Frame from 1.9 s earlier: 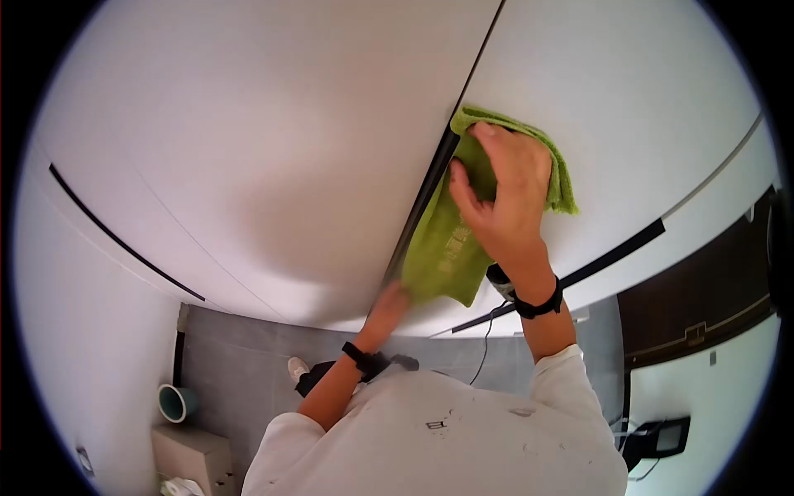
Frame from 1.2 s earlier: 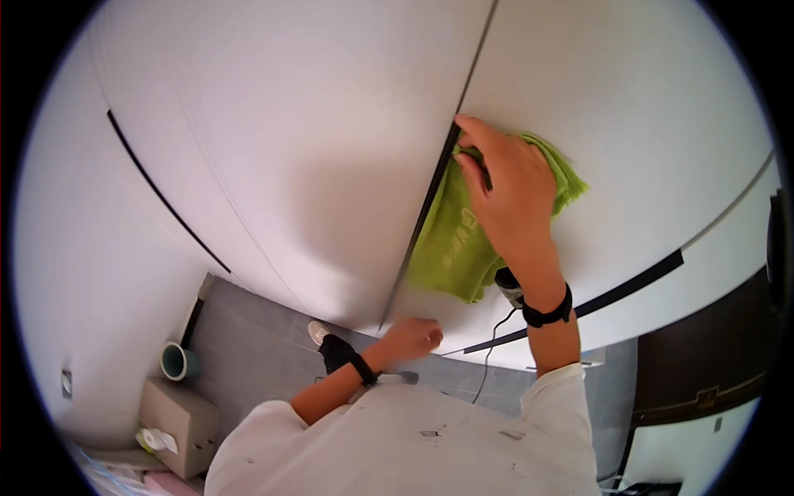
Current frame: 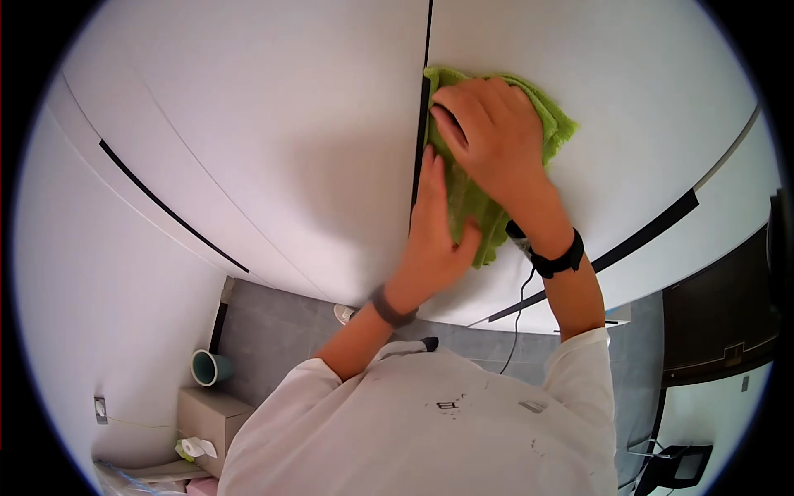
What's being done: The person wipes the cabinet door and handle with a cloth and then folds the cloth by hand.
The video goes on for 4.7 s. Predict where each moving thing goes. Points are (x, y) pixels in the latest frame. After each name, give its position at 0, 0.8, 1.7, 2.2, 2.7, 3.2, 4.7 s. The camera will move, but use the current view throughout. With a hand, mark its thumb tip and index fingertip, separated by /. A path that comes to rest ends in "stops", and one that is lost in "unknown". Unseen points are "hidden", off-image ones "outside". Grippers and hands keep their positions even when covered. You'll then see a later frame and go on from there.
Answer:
green cloth: (478, 180) (469, 192) (452, 190) (449, 178) (454, 186) (451, 173) (464, 175)
left hand: (464, 220)/(438, 155) (466, 271)/(447, 225) (419, 259)/(411, 222) (434, 259)/(427, 218) (425, 246)/(418, 197) (450, 263)/(423, 207) (444, 257)/(420, 207)
right hand: (451, 109)/(445, 101) (449, 110)/(450, 106) (430, 183)/(391, 142) (427, 175)/(387, 137) (414, 184)/(401, 132) (420, 181)/(405, 131) (436, 183)/(401, 122)

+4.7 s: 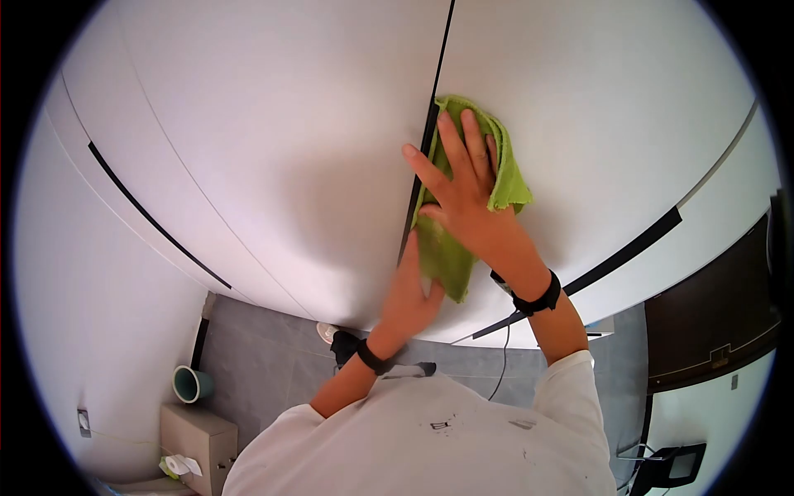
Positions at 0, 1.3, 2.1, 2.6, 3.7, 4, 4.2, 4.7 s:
green cloth: (459, 198) (440, 213) (446, 214) (441, 216) (465, 208) (459, 207) (453, 206) (452, 200)
left hand: (436, 278)/(413, 229) (444, 272)/(418, 222) (403, 252)/(394, 231) (402, 226)/(392, 228) (410, 225)/(403, 227) (409, 229)/(401, 227) stops
right hand: (431, 206)/(403, 147) (414, 196)/(404, 147) unknown

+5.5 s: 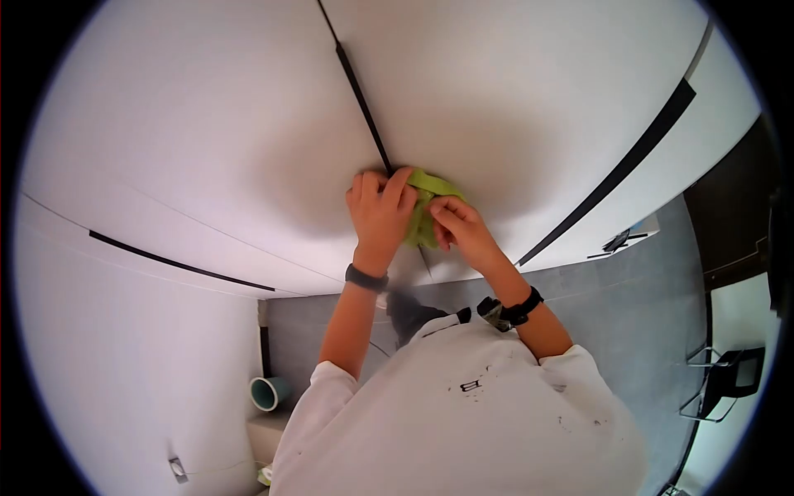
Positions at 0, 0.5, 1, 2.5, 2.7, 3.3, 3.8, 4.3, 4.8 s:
green cloth: (427, 201) (444, 235) (484, 187) (436, 147) (437, 142) (524, 163) (526, 158) (438, 90) (432, 129)
left hand: (403, 186)/(409, 169) (439, 212)/(433, 201) (487, 198)/(476, 186) (418, 209)/(435, 204) (418, 209)/(430, 201) (418, 190)/(440, 175) (419, 184)/(443, 175) (407, 209)/(425, 195) (412, 216)/(421, 198)
right hand: (436, 210)/(428, 216) (455, 214)/(465, 177) (536, 114)/(539, 104) (403, 93)/(374, 78) (417, 91)/(389, 72) (583, 167)/(597, 140) (556, 125)/(599, 121) (373, 101)/(368, 62) (367, 88)/(385, 83)

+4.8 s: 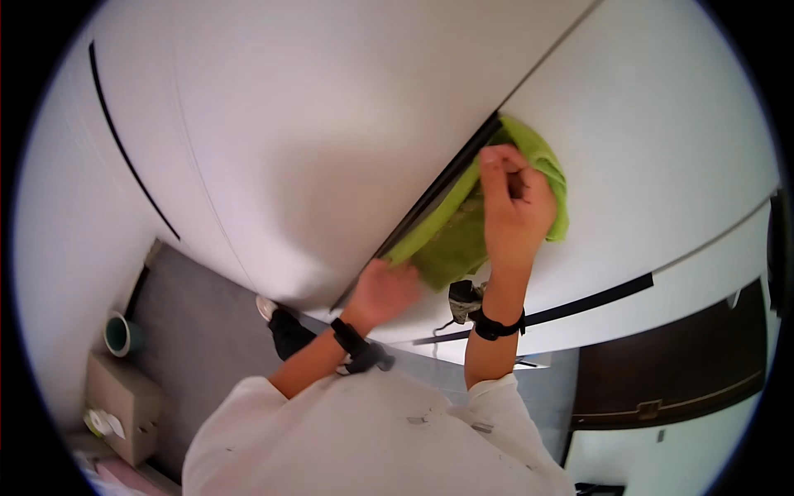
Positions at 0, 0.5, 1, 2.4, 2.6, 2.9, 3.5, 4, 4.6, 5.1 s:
green cloth: (471, 211) (476, 224) (455, 222) (451, 223) (482, 209) (452, 239) (470, 190) (457, 213) (446, 214) (487, 218)
left hand: (387, 262)/(405, 253) (382, 265)/(399, 257) (376, 262)/(388, 251) (375, 254)/(387, 247) (374, 253)/(391, 246) (383, 244)/(408, 235) (362, 264)/(378, 255) (370, 254)/(380, 245) (383, 261)/(388, 255) (402, 272)/(404, 259)
right hand: (477, 154)/(486, 160) (500, 149)/(507, 161) (468, 126)/(497, 130) (474, 135)/(504, 149) (462, 155)/(483, 164) (408, 218)/(426, 222) (492, 140)/(499, 139) (467, 136)/(492, 137) (467, 167)/(495, 149) (487, 185)/(498, 173)

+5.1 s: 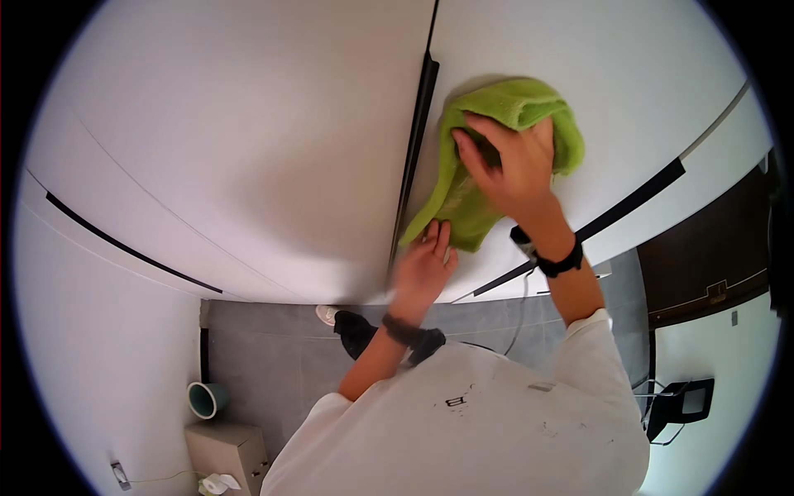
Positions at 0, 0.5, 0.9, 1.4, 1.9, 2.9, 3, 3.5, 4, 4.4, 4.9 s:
green cloth: (484, 161) (512, 144) (521, 146) (490, 155) (478, 146) (474, 138) (475, 137) (492, 137) (490, 139) (490, 144) (506, 131)
left hand: (426, 243)/(424, 229) (463, 230)/(489, 242) (465, 192)/(468, 153) (457, 228)/(446, 175) (461, 243)/(453, 203) (430, 268)/(408, 225) (431, 269)/(413, 224) (457, 226)/(434, 175) (457, 227)/(428, 176) (453, 229)/(429, 177) (481, 215)/(458, 157)
right hand: (464, 131)/(468, 115) (506, 151)/(494, 131) (501, 162)/(485, 138) (470, 125)/(454, 114) (481, 103)/(463, 93) (439, 151)/(415, 102) (439, 149)/(415, 101) (450, 139)/(430, 98) (455, 131)/(437, 83) (467, 136)/(467, 82) (501, 121)/(511, 81)

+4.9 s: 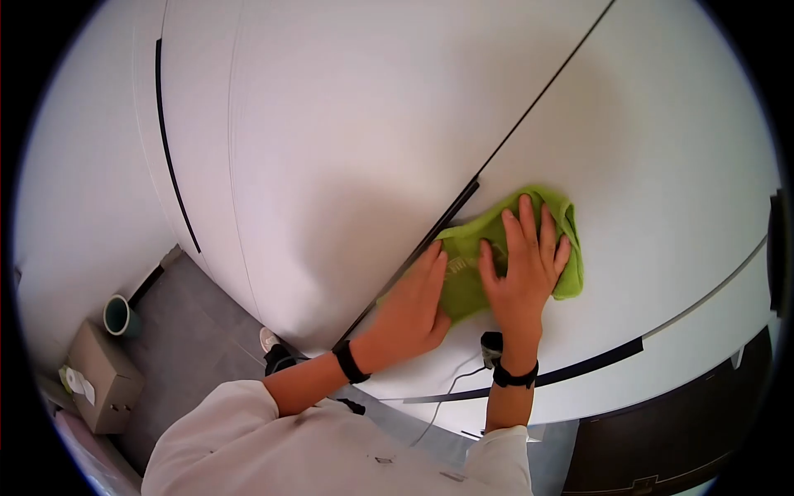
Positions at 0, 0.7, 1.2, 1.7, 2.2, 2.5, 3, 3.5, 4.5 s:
green cloth: (490, 254) (513, 299) (537, 274) (497, 259) (494, 264) (488, 264) (470, 253) (462, 251) (474, 260)
left hand: (438, 314)/(443, 256) (461, 317)/(481, 277) (439, 346)/(452, 315) (440, 334)/(452, 289) (441, 341)/(461, 310) (425, 330)/(438, 294) (402, 353)/(414, 315) (392, 285)/(427, 298) (395, 290)/(408, 304)
right hand: (491, 245)/(511, 216) (508, 310)/(545, 296) (515, 266)/(547, 228) (506, 254)/(500, 243) (497, 224)/(501, 205) (498, 218)/(511, 209) (478, 208)/(484, 195) (454, 205)/(492, 181) (485, 220)/(487, 200)

